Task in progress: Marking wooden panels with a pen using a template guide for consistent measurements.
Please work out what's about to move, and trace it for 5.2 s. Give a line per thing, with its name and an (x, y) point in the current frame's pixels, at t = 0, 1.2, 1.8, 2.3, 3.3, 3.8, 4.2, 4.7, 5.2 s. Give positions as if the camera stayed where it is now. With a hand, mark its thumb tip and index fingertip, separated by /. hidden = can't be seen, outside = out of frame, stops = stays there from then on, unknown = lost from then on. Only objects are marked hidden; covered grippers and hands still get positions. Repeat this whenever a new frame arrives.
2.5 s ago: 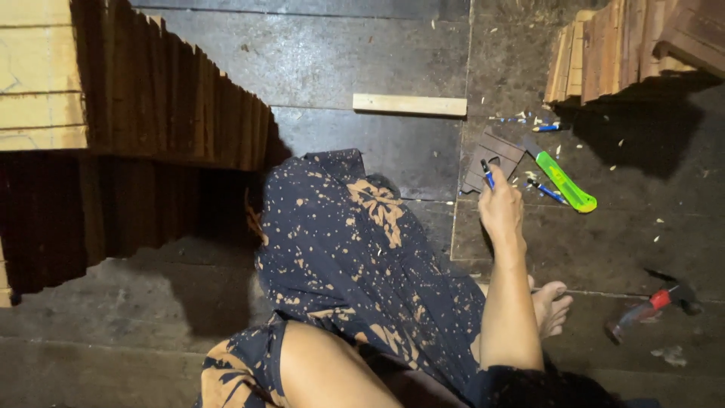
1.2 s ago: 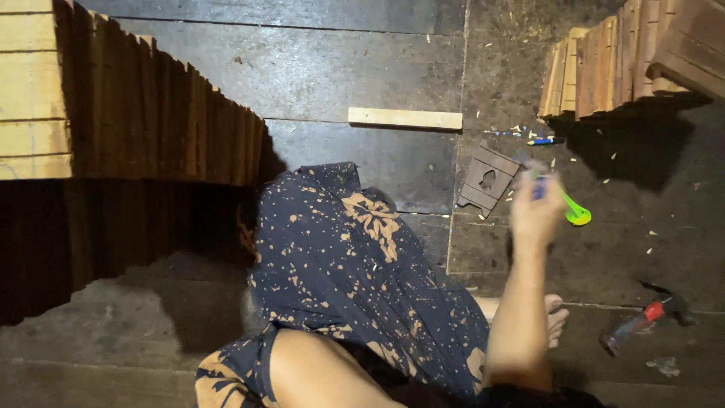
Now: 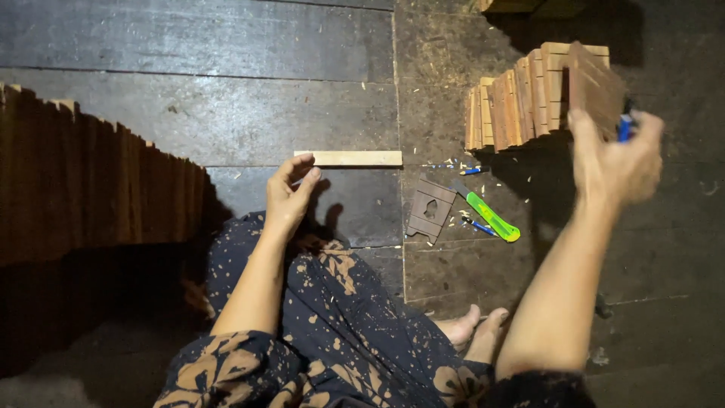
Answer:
blue pencil with black end: (624, 125) (366, 233) (440, 218) (424, 225) (404, 219) (412, 239) (435, 220) (426, 208) (415, 214)
dark template with cutout: (431, 209) (431, 209) (434, 210) (402, 211) (365, 207) (373, 224) (379, 218) (374, 215) (381, 211)
brown grooved wooden panel: (594, 93) (361, 200) (364, 204) (361, 208) (365, 205) (376, 221) (374, 219) (375, 220) (375, 213)
left hand: (317, 175)/(312, 158) (342, 214)/(334, 185) (353, 240)/(354, 189) (343, 206)/(336, 184) (352, 210)/(332, 187) (352, 227)/(339, 207) (358, 209)/(338, 185) (353, 199)/(334, 192) (363, 208)/(347, 178)
right hand: (574, 115)/(631, 116) (353, 238)/(374, 216) (412, 229)/(452, 209) (391, 234)/(429, 205) (374, 225)/(400, 207) (373, 233)/(406, 221) (397, 222)/(417, 212) (392, 213)/(400, 213) (375, 223)/(401, 204)

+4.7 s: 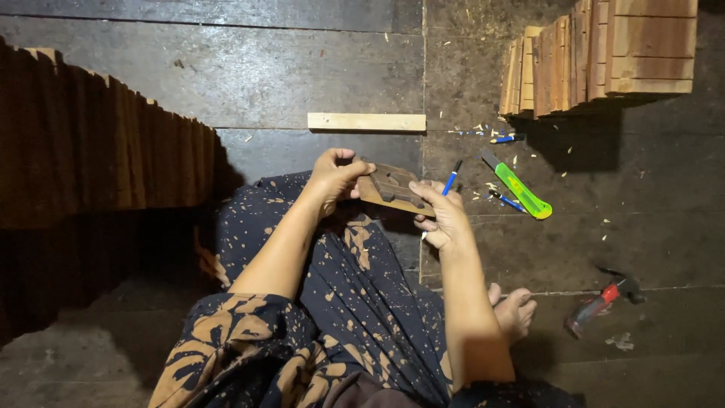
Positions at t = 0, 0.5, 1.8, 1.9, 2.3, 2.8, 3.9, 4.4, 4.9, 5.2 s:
blue pencil with black end: (451, 180) (438, 186) (442, 207) (445, 206) (454, 202) (435, 194) (409, 194) (461, 188) (426, 163) (422, 228)
dark template with cutout: (395, 185) (403, 181) (434, 190) (439, 189) (445, 187) (422, 184) (386, 168) (384, 167) stops
brown grooved wooden panel: (395, 190) (396, 183) (391, 172) (391, 174) (383, 181) (385, 170) (384, 168) stops
left hand: (372, 167)/(353, 159) (382, 177)/(368, 144) (366, 172)/(355, 136) (377, 186)/(364, 136) (371, 220)/(376, 160) (376, 194)/(368, 154) (369, 194)/(364, 150) (380, 201)/(376, 150) stops
right hand: (413, 184)/(421, 185) (394, 193)/(424, 175) (403, 208)/(454, 190) (407, 204)/(458, 189) (415, 200)/(460, 189) (397, 205)/(441, 185) (390, 201)/(409, 180) (478, 172)/(459, 168) (412, 151)/(413, 144) (406, 219)/(400, 215)

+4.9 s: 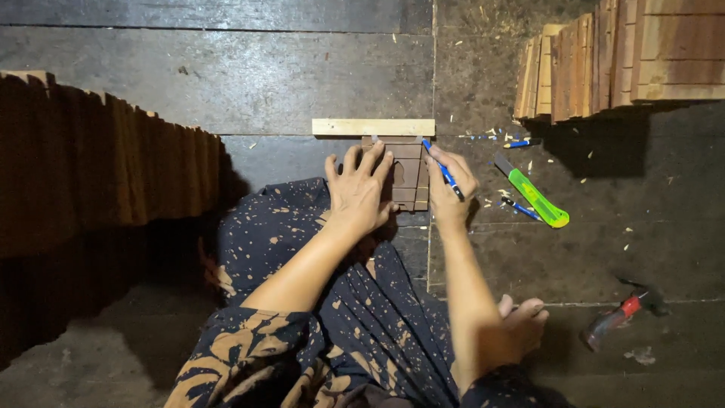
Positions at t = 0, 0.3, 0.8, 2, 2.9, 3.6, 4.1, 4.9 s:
blue pencil with black end: (444, 171) (438, 238) (448, 175) hidden hidden hidden hidden (435, 154)
dark template with cutout: (398, 173) (398, 170) (399, 171) (409, 157) (406, 159) (407, 159) (405, 159) (397, 165)
brown grooved wooden panel: (395, 173) (395, 172) (398, 171) (406, 157) (404, 159) (405, 159) (403, 159) (395, 165)
left hand: (391, 207)/(388, 155) (393, 208)/(388, 154) (394, 207)/(390, 154) (392, 115)/(398, 88) (392, 138)/(408, 58) (391, 115)/(405, 60) (396, 144)/(410, 60) (378, 176)/(391, 153)
right hand: (429, 158)/(431, 151) (421, 229)/(415, 224) (432, 161)/(432, 156) (377, 179)/(376, 183) (383, 214)/(380, 215) (393, 160)/(385, 137) (377, 219)/(376, 223) (414, 147)/(420, 140)

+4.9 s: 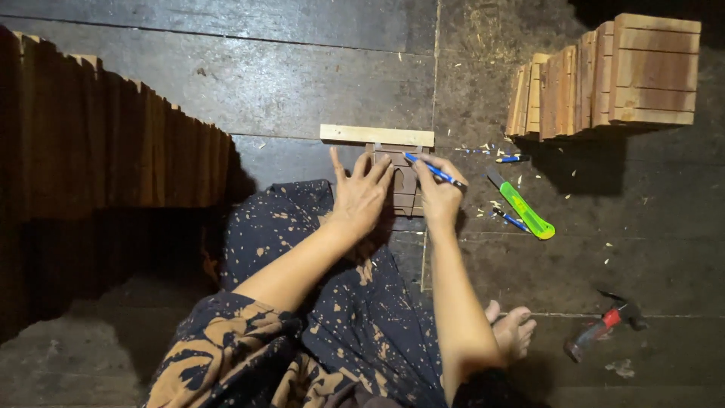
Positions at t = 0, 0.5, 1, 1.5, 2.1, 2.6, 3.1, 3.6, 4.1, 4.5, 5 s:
blue pencil with black end: (435, 171) (414, 152) (427, 132) (427, 152) (407, 252) (389, 274) (400, 250) (422, 254) (417, 210) (417, 208) (425, 200)
right hand: (415, 165)/(421, 158) (396, 151)/(398, 143) (411, 139)/(412, 134) (418, 152)/(416, 149) (396, 232)/(393, 229) (379, 250)/(374, 244) (397, 233)/(388, 230) (415, 237)/(411, 235) (408, 196)/(405, 193) (408, 192)/(404, 191) (411, 187)/(409, 187)

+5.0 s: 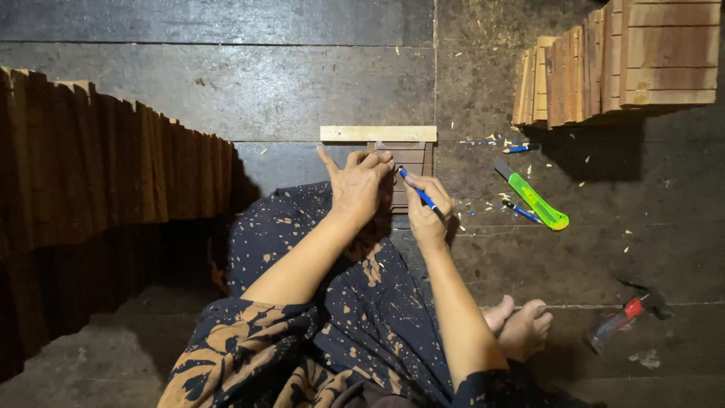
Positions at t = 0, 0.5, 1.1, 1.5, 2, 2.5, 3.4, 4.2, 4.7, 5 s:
blue pencil with black end: (423, 194) (423, 198) (423, 177) (408, 210) (404, 171) (409, 177) (407, 183) (410, 150) (418, 149) (417, 154)
left hand: (383, 194)/(389, 169) (381, 192)/(389, 167) (381, 189)/(389, 164) (375, 184)/(390, 167) (374, 182)/(388, 169) (380, 180)/(390, 169) (383, 177)/(393, 166) (385, 193)/(390, 165) stops
right hand: (407, 182)/(405, 182) (405, 191)/(404, 190) (410, 185)/(408, 180) (403, 194)/(396, 186) (393, 179)/(393, 181) (396, 180)/(395, 184) (394, 191)/(392, 196) (405, 173)/(410, 168) (403, 169)/(405, 165) (404, 172)/(403, 166)

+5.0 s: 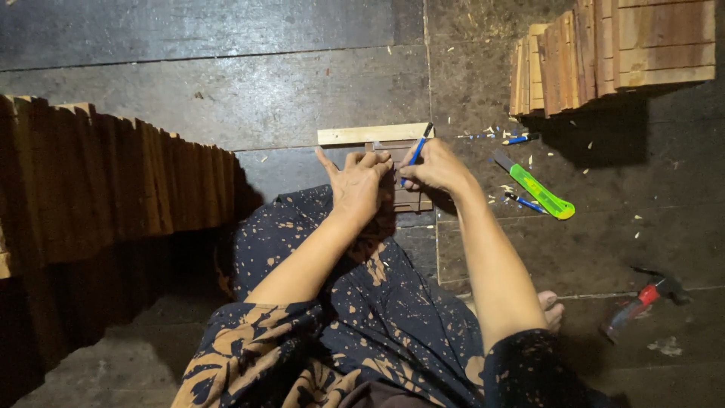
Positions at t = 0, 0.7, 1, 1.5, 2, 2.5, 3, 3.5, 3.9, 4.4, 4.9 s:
blue pencil with black end: (416, 153) (453, 184) (425, 192) (424, 193) (438, 190) (442, 225) (466, 227) (468, 225) (474, 219) (487, 222) outside
dark template with cutout: (400, 177) (404, 176) (403, 177) (402, 176) (402, 174) (443, 187) (477, 192) (488, 187) (500, 174) stops
brown grooved wooden panel: (399, 177) (399, 176) (399, 177) (399, 176) (399, 175) (399, 183) (406, 187) (214, 316) outside outside hidden
left hand: (384, 194)/(388, 165) (383, 195)/(388, 168) (382, 193)/(389, 169) (381, 192)/(387, 171) (382, 195)/(389, 168) (362, 172)/(364, 146) (435, 207)/(400, 156) (239, 406)/(201, 264) outside outside (374, 177)/(373, 150)
right hand: (403, 171)/(402, 166) (427, 179)/(432, 174) (409, 182)/(407, 180) (403, 187)/(401, 185) (426, 190)/(415, 176) (439, 227)/(443, 204) (459, 224)/(474, 208) (465, 224)/(474, 206) (468, 218)/(481, 203) (474, 216)/(496, 200) (697, 75)/outside

